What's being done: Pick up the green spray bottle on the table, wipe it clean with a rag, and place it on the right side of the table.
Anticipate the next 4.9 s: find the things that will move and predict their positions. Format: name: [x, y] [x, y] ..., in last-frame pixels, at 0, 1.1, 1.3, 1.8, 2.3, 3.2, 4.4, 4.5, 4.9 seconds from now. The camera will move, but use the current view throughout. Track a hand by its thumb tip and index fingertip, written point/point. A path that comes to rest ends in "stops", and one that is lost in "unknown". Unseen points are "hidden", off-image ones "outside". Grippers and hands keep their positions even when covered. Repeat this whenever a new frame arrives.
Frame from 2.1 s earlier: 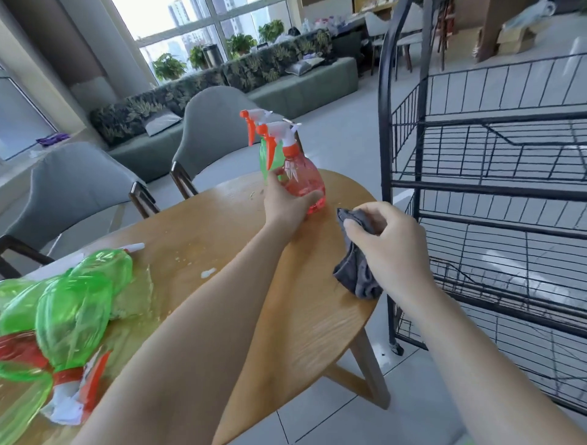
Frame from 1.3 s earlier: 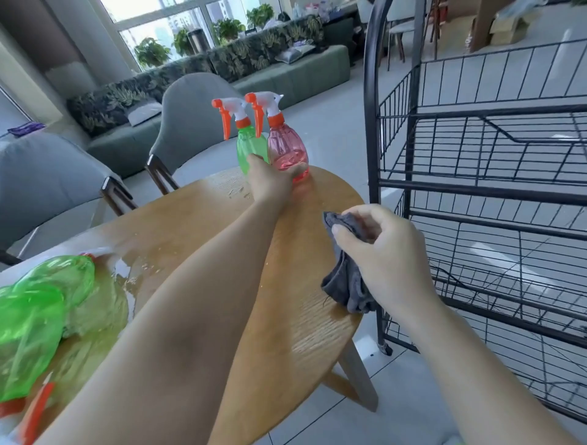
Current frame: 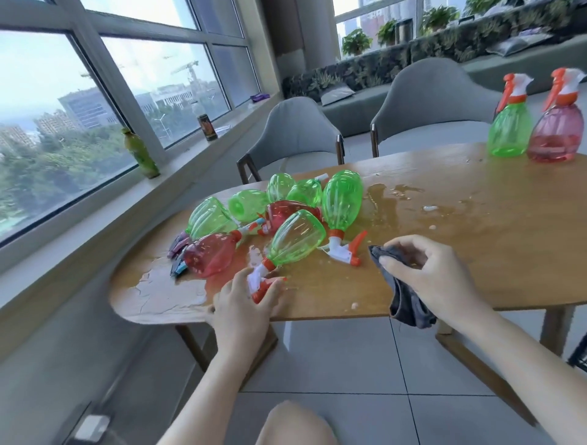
green spray bottle: [293, 241] [306, 232] [310, 232] [309, 231] [295, 224] [427, 243] [417, 239] [416, 239] [424, 251]
dark gray rag: [404, 289] [421, 295] [420, 292] [416, 289] [418, 280] [482, 225] [458, 262] [448, 283] [462, 239]
left hand: [281, 274]/[251, 268] [311, 227]/[284, 180] [320, 226]/[294, 170] [324, 256]/[304, 211] [312, 240]/[286, 198] [443, 267]/[437, 209] [421, 235]/[425, 207] [418, 230]/[421, 206] [425, 244]/[428, 213]
right hand: [382, 260]/[384, 251] [396, 265]/[400, 258] [396, 263]/[401, 256] [396, 261]/[398, 253] [399, 251]/[400, 242] [464, 209]/[467, 191] [454, 260]/[441, 246] [449, 278]/[435, 266] [457, 237]/[448, 218]

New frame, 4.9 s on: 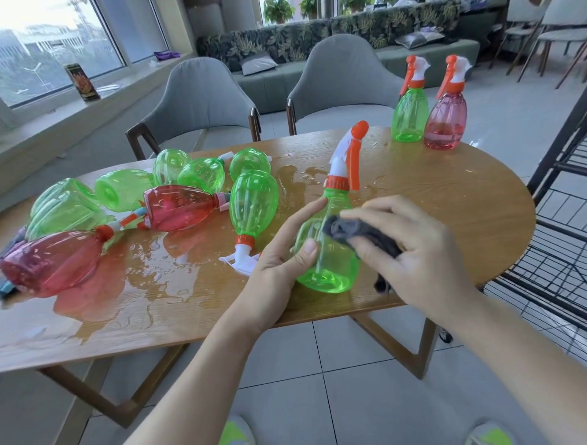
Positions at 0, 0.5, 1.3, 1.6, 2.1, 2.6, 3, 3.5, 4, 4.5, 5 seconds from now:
green spray bottle: [330, 241] [329, 247] [323, 234] [325, 237] [326, 247] [319, 232] [326, 246] [329, 247] [317, 232] [326, 244] [324, 241]
dark gray rag: [361, 236] [368, 235] [336, 285] [339, 270] [362, 246] [329, 287] [359, 228] [372, 230] [322, 292] [367, 228] [361, 232]
left hand: [323, 242]/[328, 204] [313, 245]/[330, 212] [310, 232]/[315, 204] [316, 239]/[319, 207] [311, 243]/[324, 212] [306, 233]/[317, 206] [313, 237]/[320, 207] [308, 242]/[330, 218] [302, 228]/[316, 206] [309, 241]/[326, 213] [303, 237]/[327, 209]
right hand: [356, 234]/[347, 211] [356, 234]/[350, 214] [336, 278]/[324, 262] [343, 261]/[332, 244] [350, 244]/[344, 224] [334, 280]/[321, 264] [349, 229]/[346, 206] [360, 224]/[356, 207] [330, 284]/[320, 270] [360, 215]/[358, 195] [347, 231]/[339, 212]

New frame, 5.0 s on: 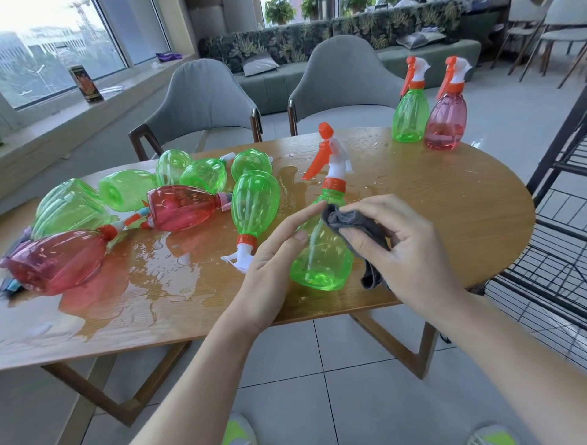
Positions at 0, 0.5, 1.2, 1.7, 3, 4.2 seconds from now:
green spray bottle: [324, 240] [321, 229] [325, 240] [319, 228] [316, 229] [313, 227]
dark gray rag: [360, 231] [323, 277] [363, 232] [327, 280] [326, 278] [327, 274]
left hand: [304, 236]/[327, 209] [302, 226]/[321, 205] [320, 240]/[323, 208] [311, 227]/[316, 204] [307, 221]/[315, 202] [304, 221]/[314, 204]
right hand: [346, 230]/[339, 212] [332, 269]/[321, 254] [353, 231]/[350, 213] [332, 276]/[324, 258] [333, 273]/[324, 258] [328, 273]/[321, 257]

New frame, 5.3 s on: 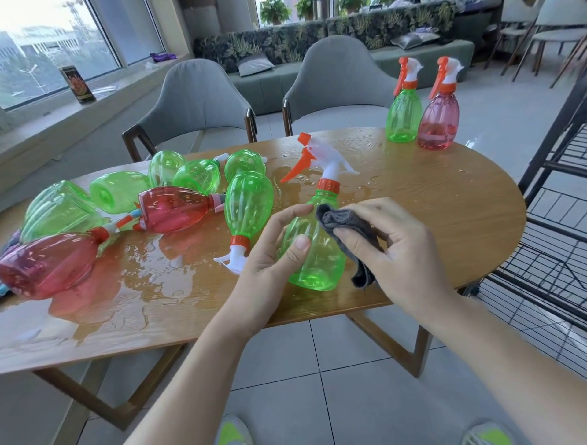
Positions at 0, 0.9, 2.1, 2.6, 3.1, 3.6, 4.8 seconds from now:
dark gray rag: [352, 232] [355, 230] [359, 226] [340, 241] [334, 242] [346, 235] [351, 235]
left hand: [311, 236]/[316, 209] [301, 236]/[308, 211] [303, 238]/[308, 212] [292, 231]/[308, 208] [293, 235]/[310, 212] [301, 236]/[313, 210] [300, 236]/[311, 209]
right hand: [341, 230]/[338, 212] [347, 218]/[346, 200] [351, 212]/[351, 195] [330, 243]/[326, 227] [326, 245]/[324, 224] [340, 234]/[337, 217] [342, 226]/[343, 211]

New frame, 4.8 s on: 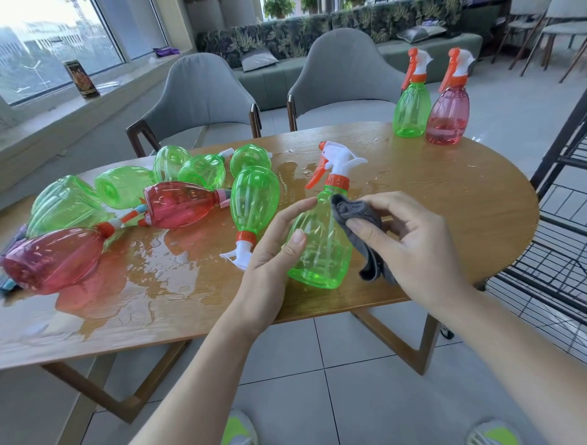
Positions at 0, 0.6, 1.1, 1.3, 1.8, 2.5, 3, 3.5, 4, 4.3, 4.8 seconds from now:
green spray bottle: [322, 238] [317, 226] [325, 239] [326, 240] [316, 233] [322, 241] [319, 237] [316, 224] [322, 237] [318, 237] [317, 224]
dark gray rag: [360, 231] [327, 275] [364, 215] [366, 220] [350, 239] [359, 213] [359, 231] [322, 277] [362, 220] [357, 231] [326, 276]
left hand: [308, 232]/[319, 205] [307, 222]/[310, 198] [315, 241]/[321, 204] [314, 239]/[323, 205] [297, 231]/[319, 202] [307, 234]/[323, 211] [314, 237]/[321, 205] [310, 218]/[313, 196] [308, 232]/[314, 202] [319, 236]/[311, 200] [310, 223]/[312, 198]
right hand: [352, 222]/[352, 206] [331, 273]/[324, 257] [354, 207]/[356, 186] [358, 206]/[357, 188] [339, 240]/[334, 224] [352, 204]/[356, 183] [353, 222]/[351, 206] [330, 270]/[322, 255] [357, 207]/[353, 191] [351, 221]/[348, 205] [331, 273]/[323, 258]

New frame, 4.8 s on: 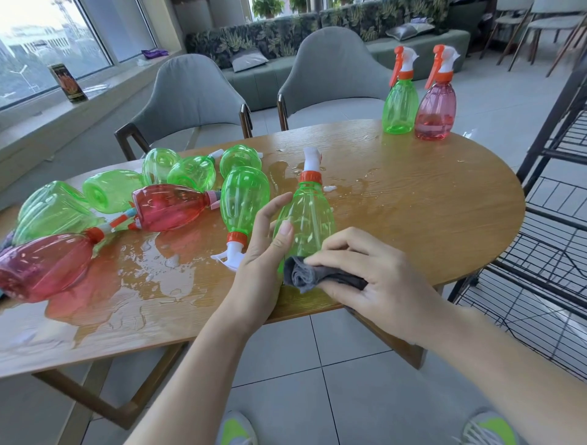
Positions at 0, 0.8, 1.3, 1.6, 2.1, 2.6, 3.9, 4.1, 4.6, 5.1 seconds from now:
green spray bottle: [305, 223] [312, 236] [304, 223] [305, 231] [305, 235] [307, 225] [306, 224] [306, 223] [307, 237] [297, 229]
dark gray rag: [316, 274] [350, 235] [314, 273] [331, 242] [343, 240] [325, 262] [321, 270] [318, 275] [345, 227] [329, 251]
left hand: [299, 221]/[301, 197] [292, 228]/[309, 203] [295, 222]/[304, 198] [298, 225]/[301, 199] [296, 228]/[307, 201] [296, 222]/[308, 198] [304, 220]/[304, 197] [303, 218]/[305, 195] [288, 228]/[303, 202] [286, 220]/[299, 197]
right hand: [321, 271]/[313, 256] [342, 228]/[338, 211] [319, 272]/[310, 258] [322, 244]/[320, 223] [336, 231]/[331, 215] [323, 260]/[318, 246] [323, 269]/[315, 251] [325, 268]/[316, 252] [341, 215]/[337, 198] [322, 246]/[318, 230]

